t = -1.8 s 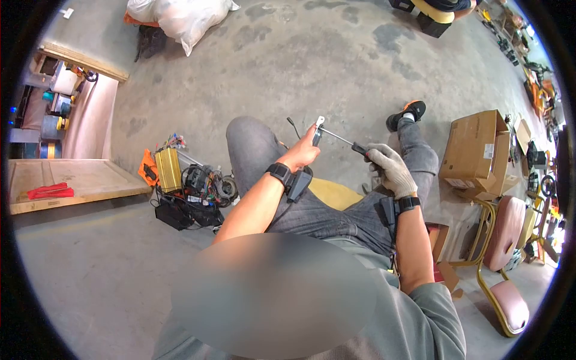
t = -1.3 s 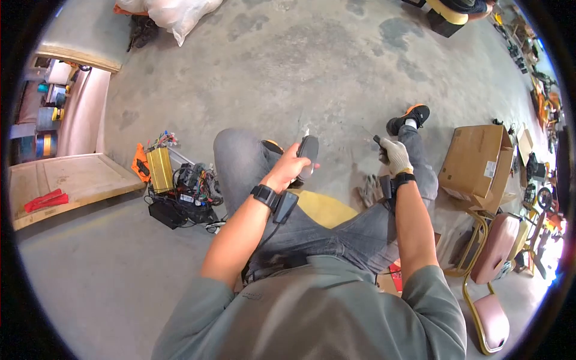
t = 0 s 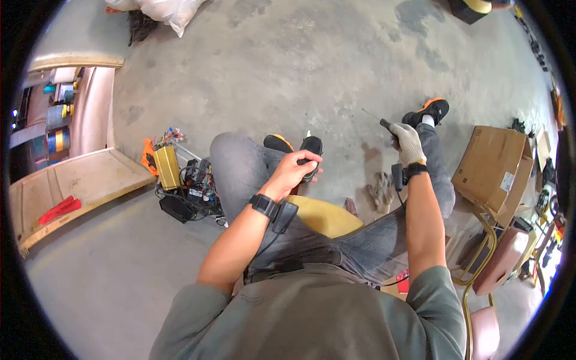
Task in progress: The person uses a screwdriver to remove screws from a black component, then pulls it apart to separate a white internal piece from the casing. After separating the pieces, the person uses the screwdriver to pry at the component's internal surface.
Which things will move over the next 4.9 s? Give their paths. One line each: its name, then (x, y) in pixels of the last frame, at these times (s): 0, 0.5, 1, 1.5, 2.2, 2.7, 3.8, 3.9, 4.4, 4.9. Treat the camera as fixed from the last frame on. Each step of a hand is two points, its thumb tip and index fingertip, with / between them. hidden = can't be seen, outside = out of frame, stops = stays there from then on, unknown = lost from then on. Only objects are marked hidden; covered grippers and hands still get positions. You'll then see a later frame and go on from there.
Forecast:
black and red screwdriver: (383, 121) (361, 175) (360, 185) (358, 188) (358, 191) (364, 186) (350, 190) stops
left hand: (316, 163)/(321, 162) (315, 165)/(319, 151) (317, 168)/(322, 164) (317, 168)/(319, 168) (317, 172)/(321, 163) (315, 170)/(314, 148) (309, 174)/(315, 155) (308, 174)/(315, 155) (308, 171)/(315, 150) (308, 164)/(308, 147)
right hand: (393, 126)/(391, 129) (385, 187)/(383, 176) (383, 196)/(381, 184) (379, 201)/(380, 188) (380, 206)/(382, 191) (385, 203)/(387, 188) (371, 206)/(374, 191) (370, 207)/(374, 191) stops

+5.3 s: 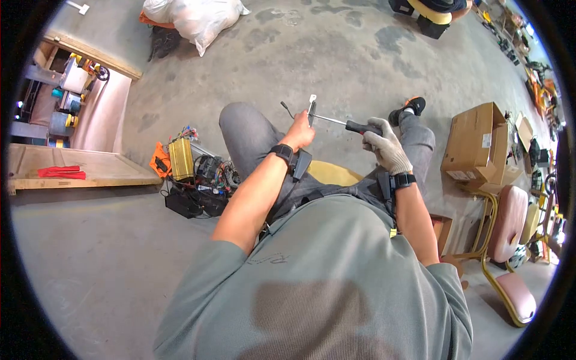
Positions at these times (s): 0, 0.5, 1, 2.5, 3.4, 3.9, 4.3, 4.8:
black and red screwdriver: (347, 124) (350, 121) (348, 117) (347, 121) (347, 121) (346, 121) (346, 122) (357, 114)
right hand: (368, 130)/(368, 124) (371, 125)/(371, 118) (367, 116)/(368, 117) (367, 120)/(366, 121) (366, 119)/(365, 122) (366, 119)/(364, 122) (366, 119)/(364, 122) (371, 114)/(370, 121)

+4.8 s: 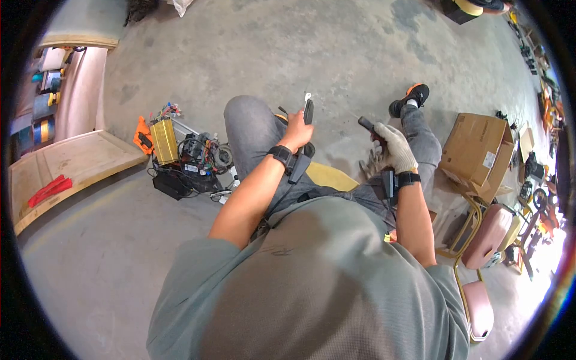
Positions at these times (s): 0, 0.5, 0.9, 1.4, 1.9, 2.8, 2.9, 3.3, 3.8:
black and red screwdriver: (361, 121) (363, 127) (358, 128) (358, 127) (362, 117) (359, 132) stops
black and white wired component: (308, 113) (307, 126) (314, 124) (311, 124) (309, 120) (315, 114) stops
left hand: (311, 128)/(308, 117) (309, 129)/(305, 118) (311, 133)/(319, 127) (311, 133)/(316, 132) (313, 126)/(317, 127) (321, 118)/(324, 116) (321, 118)/(323, 117) (321, 117)/(323, 118) (324, 123)/(326, 123)
right hand: (378, 125)/(374, 131) (364, 126)/(365, 135) (359, 128)/(360, 137) (359, 129)/(360, 135) (367, 121)/(367, 126) (383, 138)/(373, 135) (383, 138)/(373, 135) (380, 141)/(373, 136) (383, 138)/(382, 127)

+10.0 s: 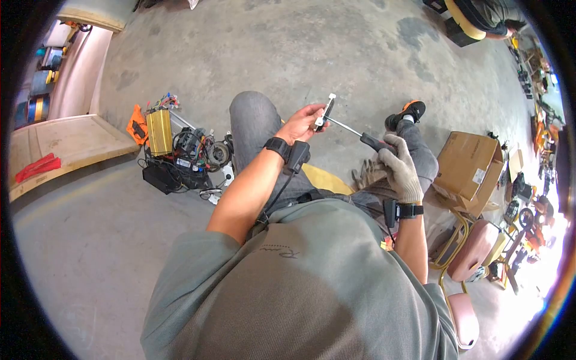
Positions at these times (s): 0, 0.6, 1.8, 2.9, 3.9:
black and red screwdriver: (362, 137) (361, 139) (375, 124) (348, 130) (350, 147)
black and white wired component: (325, 112) (325, 113) (326, 123) (338, 123) (313, 127)
left hand: (320, 110)/(327, 106) (321, 111)/(327, 107) (321, 112)/(328, 117) (335, 122)/(332, 116) (317, 125)/(314, 116)
right hand: (387, 146)/(384, 139) (385, 148)/(380, 144) (377, 147)/(374, 143) (338, 137)/(339, 139) (350, 147)/(350, 159)

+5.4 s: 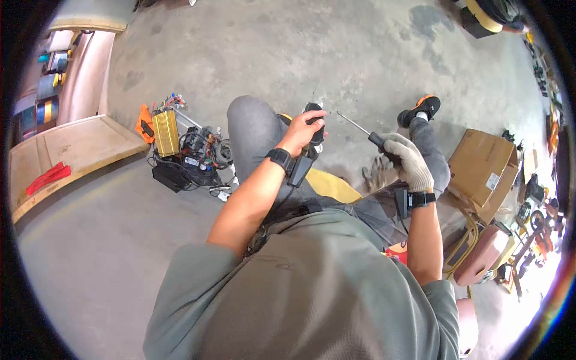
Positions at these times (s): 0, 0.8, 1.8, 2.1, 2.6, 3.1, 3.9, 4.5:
black and red screwdriver: (371, 135) (369, 155) (372, 159) (371, 155) (376, 150) (379, 138) stops
black and white wired component: (314, 124) (324, 128) (325, 129) stops
left hand: (323, 122)/(327, 115) (334, 128)/(336, 127) (335, 134)/(336, 133) (335, 133)/(335, 132) (335, 133)/(338, 128) (329, 136)/(328, 110) (329, 139)/(335, 112) (332, 139)/(338, 112)
right hand: (388, 144)/(380, 139) (389, 167)/(379, 160) (389, 172)/(382, 162) (392, 170)/(390, 157) (400, 163)/(401, 152) (400, 158)/(404, 144) stops

